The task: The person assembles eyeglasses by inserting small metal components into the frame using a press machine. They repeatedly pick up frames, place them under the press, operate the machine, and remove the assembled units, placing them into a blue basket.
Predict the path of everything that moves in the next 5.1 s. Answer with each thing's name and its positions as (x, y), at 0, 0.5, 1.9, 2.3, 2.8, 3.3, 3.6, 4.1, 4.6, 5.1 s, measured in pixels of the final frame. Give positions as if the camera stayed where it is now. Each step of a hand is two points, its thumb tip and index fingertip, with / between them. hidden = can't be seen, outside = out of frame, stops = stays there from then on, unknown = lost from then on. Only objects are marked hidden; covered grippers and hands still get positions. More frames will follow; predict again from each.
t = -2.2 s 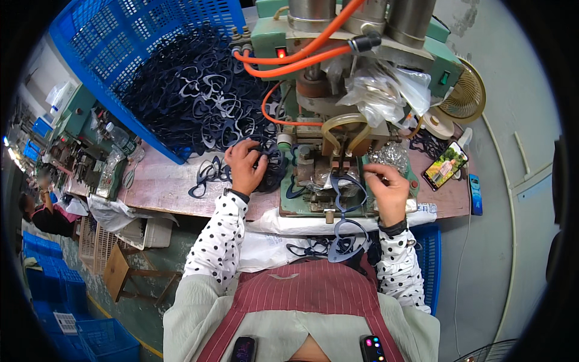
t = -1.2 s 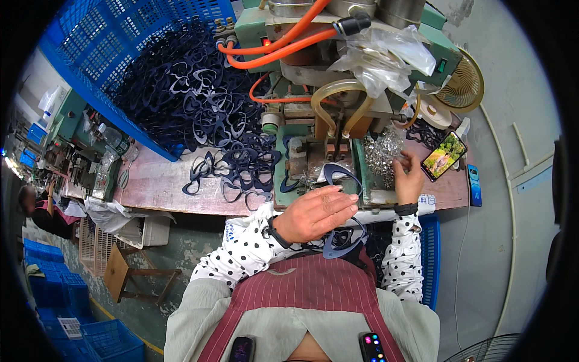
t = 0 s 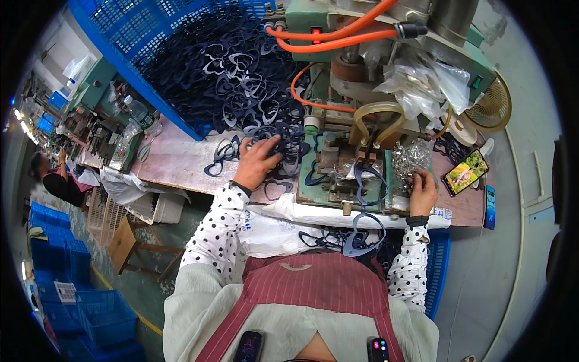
navy heart-shaped eyeglass frame: (274, 152) (330, 184) (313, 120) (368, 217) (369, 212) (364, 211) (368, 212) (368, 212) (368, 212) hidden
navy heart-shaped eyeglass frame: hidden hidden hidden hidden hidden hidden (257, 144) (284, 161) (345, 215) (362, 212)
left hand: (271, 162)/(279, 157) (331, 185)/(343, 182) (314, 127)/(316, 117) (361, 223)/(379, 216) (359, 215)/(380, 211) (355, 214)/(371, 207) (267, 152)/(272, 140) (293, 158)/(295, 155) (364, 227)/(378, 219) (363, 220)/(384, 213)
right hand: (415, 175)/(417, 172) (409, 167)/(409, 162) (361, 163)/(381, 148) (389, 162)/(400, 150) (404, 172)/(409, 161) (414, 176)/(418, 172) (420, 174)/(424, 171) (401, 169)/(401, 160) (366, 164)/(382, 147) (419, 172)/(428, 163)

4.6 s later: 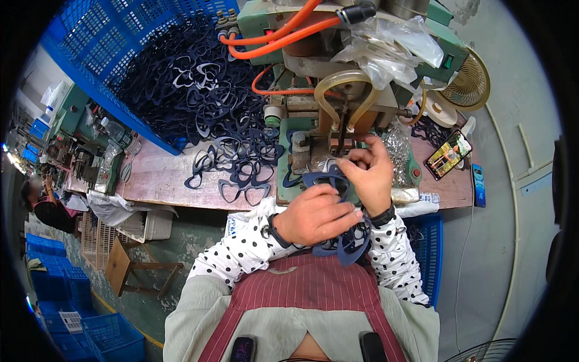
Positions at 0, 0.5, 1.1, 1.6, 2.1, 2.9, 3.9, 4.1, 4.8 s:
navy heart-shaped eyeglass frame: (327, 213) (344, 207) (346, 206) (344, 206) (344, 206) hidden hidden hidden hidden
navy heart-shaped eyeglass frame: hidden hidden hidden (247, 170) (249, 152) (334, 212) (342, 210) stops
navy heart-shaped eyeglass frame: hidden hidden hidden hidden hidden hidden hidden (220, 160) (310, 187)
left hand: (344, 223)/(356, 214) (342, 216)/(362, 208) (337, 223)/(352, 210) (246, 156)/(261, 162) (253, 157)/(233, 137) (333, 217)/(348, 208) (269, 173)/(257, 164) (232, 154)/(221, 157) (315, 191)/(325, 183)
right hand: (339, 160)/(355, 140) (398, 160)/(407, 151) (396, 163)/(398, 163) (398, 164)/(401, 164) (374, 162)/(374, 155) (342, 158)/(361, 135) (399, 164)/(402, 164) (398, 165)/(399, 161) (363, 163)/(362, 152)

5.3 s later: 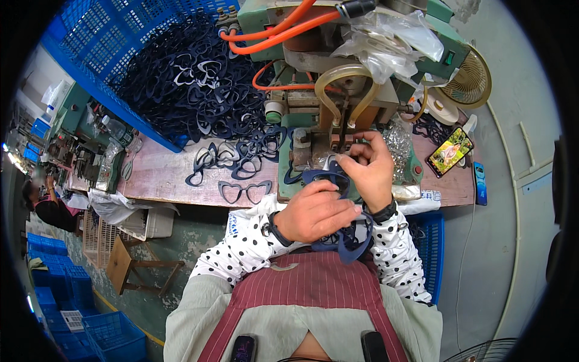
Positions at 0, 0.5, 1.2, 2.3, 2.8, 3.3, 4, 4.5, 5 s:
navy heart-shaped eyeglass frame: (327, 210) (344, 205) (345, 202) (345, 202) hidden hidden hidden hidden hidden
navy heart-shaped eyeglass frame: (244, 191) (244, 191) (244, 191) (237, 189) (208, 178) (266, 200) (344, 205) (347, 209) (347, 209)
navy heart-shaped eyeglass frame: hidden hidden hidden hidden hidden hidden hidden (256, 146) (249, 157)
left hand: (346, 221)/(356, 209) (341, 213)/(360, 204) (302, 202)/(301, 192) (231, 176)/(221, 174) (224, 180)/(219, 176) (273, 186)/(278, 177) (342, 211)/(357, 199) (274, 151)/(264, 142) (249, 156)/(247, 152)
right hand: (339, 156)/(354, 135) (395, 154)/(404, 145) (395, 162)/(397, 160) (361, 160)/(360, 153) (341, 155)/(355, 135) (386, 169)/(392, 158) (397, 160)/(400, 158) (396, 161)/(397, 158) (391, 160)/(393, 158)

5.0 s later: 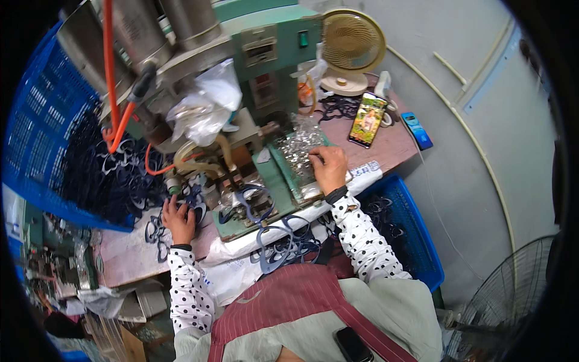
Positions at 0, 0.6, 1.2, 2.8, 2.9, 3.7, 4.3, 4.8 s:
navy heart-shaped eyeglass frame: (192, 210) (253, 208) (280, 232) (285, 215) (285, 215) hidden hidden hidden
navy heart-shaped eyeglass frame: hidden hidden hidden (206, 198) (215, 204) (289, 236) (286, 215) (286, 215)
left hand: (190, 210)/(186, 207) (266, 229)/(269, 218) (274, 240)/(282, 227) (193, 207)/(190, 199) (198, 209)/(196, 200) (275, 244)/(282, 232) (274, 228)/(287, 217) (206, 205)/(203, 201)
right hand: (312, 157)/(313, 154) (260, 184)/(261, 165) (259, 173)/(266, 145) (317, 152)/(316, 148) (313, 152)/(312, 148) (249, 180)/(260, 154) (311, 161)/(315, 153) (319, 155)/(319, 152)

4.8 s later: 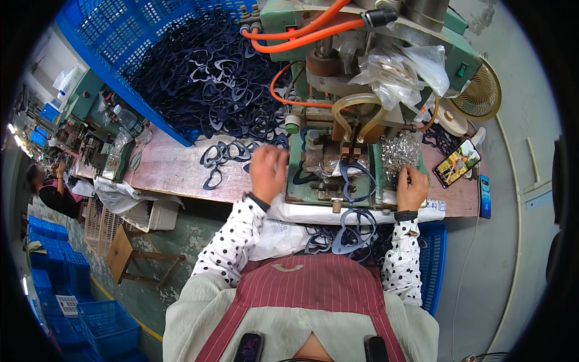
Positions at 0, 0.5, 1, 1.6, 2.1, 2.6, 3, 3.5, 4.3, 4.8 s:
navy heart-shaped eyeglass frame: hidden (260, 155) (250, 149) (329, 201) (353, 207) (355, 205) (355, 205) (355, 205) hidden hidden
navy heart-shaped eyeglass frame: (214, 169) (214, 169) (214, 169) (214, 169) (214, 169) (214, 169) (213, 168) (229, 139) (248, 145) (324, 222)
navy heart-shaped eyeglass frame: hidden hidden hidden hidden hidden hidden hidden (231, 132) (252, 132) (326, 201)
left hand: (287, 158)/(287, 153) (269, 165)/(275, 157) (254, 141)/(256, 140) (333, 201)/(343, 190) (352, 212)/(367, 203) (301, 187)/(304, 179) (224, 170)/(212, 171) (238, 140)/(239, 147) (257, 138)/(263, 139) (325, 222)/(333, 220)
right hand: (405, 169)/(406, 167) (404, 168)/(405, 164) (364, 166)/(368, 150) (353, 158)/(370, 138) (404, 176)/(411, 170) (410, 166)/(411, 164) (414, 166)/(414, 162) (397, 159)/(397, 155) (349, 159)/(368, 141) (365, 157)/(379, 139)

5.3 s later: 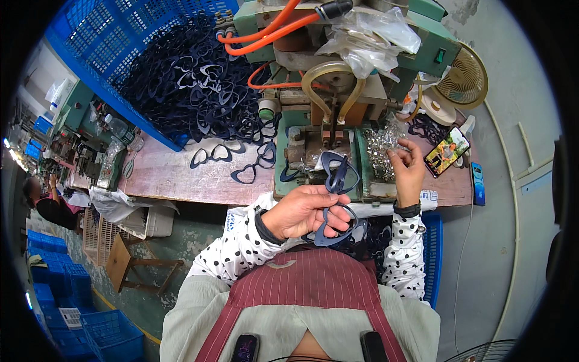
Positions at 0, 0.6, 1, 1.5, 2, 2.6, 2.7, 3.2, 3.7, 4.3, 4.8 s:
navy heart-shaped eyeglass frame: (332, 201) (336, 201) (336, 202) (335, 202) (335, 202) (267, 246) (261, 201) hidden hidden hidden hidden
navy heart-shaped eyeglass frame: (337, 186) (339, 186) (334, 185) (336, 184) (334, 185) (292, 192) (263, 148) (314, 196) (339, 200) stops
left hand: (332, 194)/(346, 199) (330, 192)/(345, 197) (338, 201)/(336, 177) (343, 191)/(343, 178) (345, 196)/(340, 180) (299, 203)/(305, 186) (275, 154)/(280, 143) (312, 196)/(318, 184) (335, 207)/(347, 195) (305, 192)/(309, 181) (245, 152)/(249, 163)
right hand: (390, 151)/(398, 141) (384, 165)/(391, 161) (391, 159)/(393, 159) (391, 160)/(393, 157) (348, 158)/(351, 146) (341, 155)/(353, 137) (338, 156)/(351, 137) (338, 152)/(356, 132) (400, 157)/(404, 152) (393, 160)/(395, 159) (388, 163)/(392, 162)

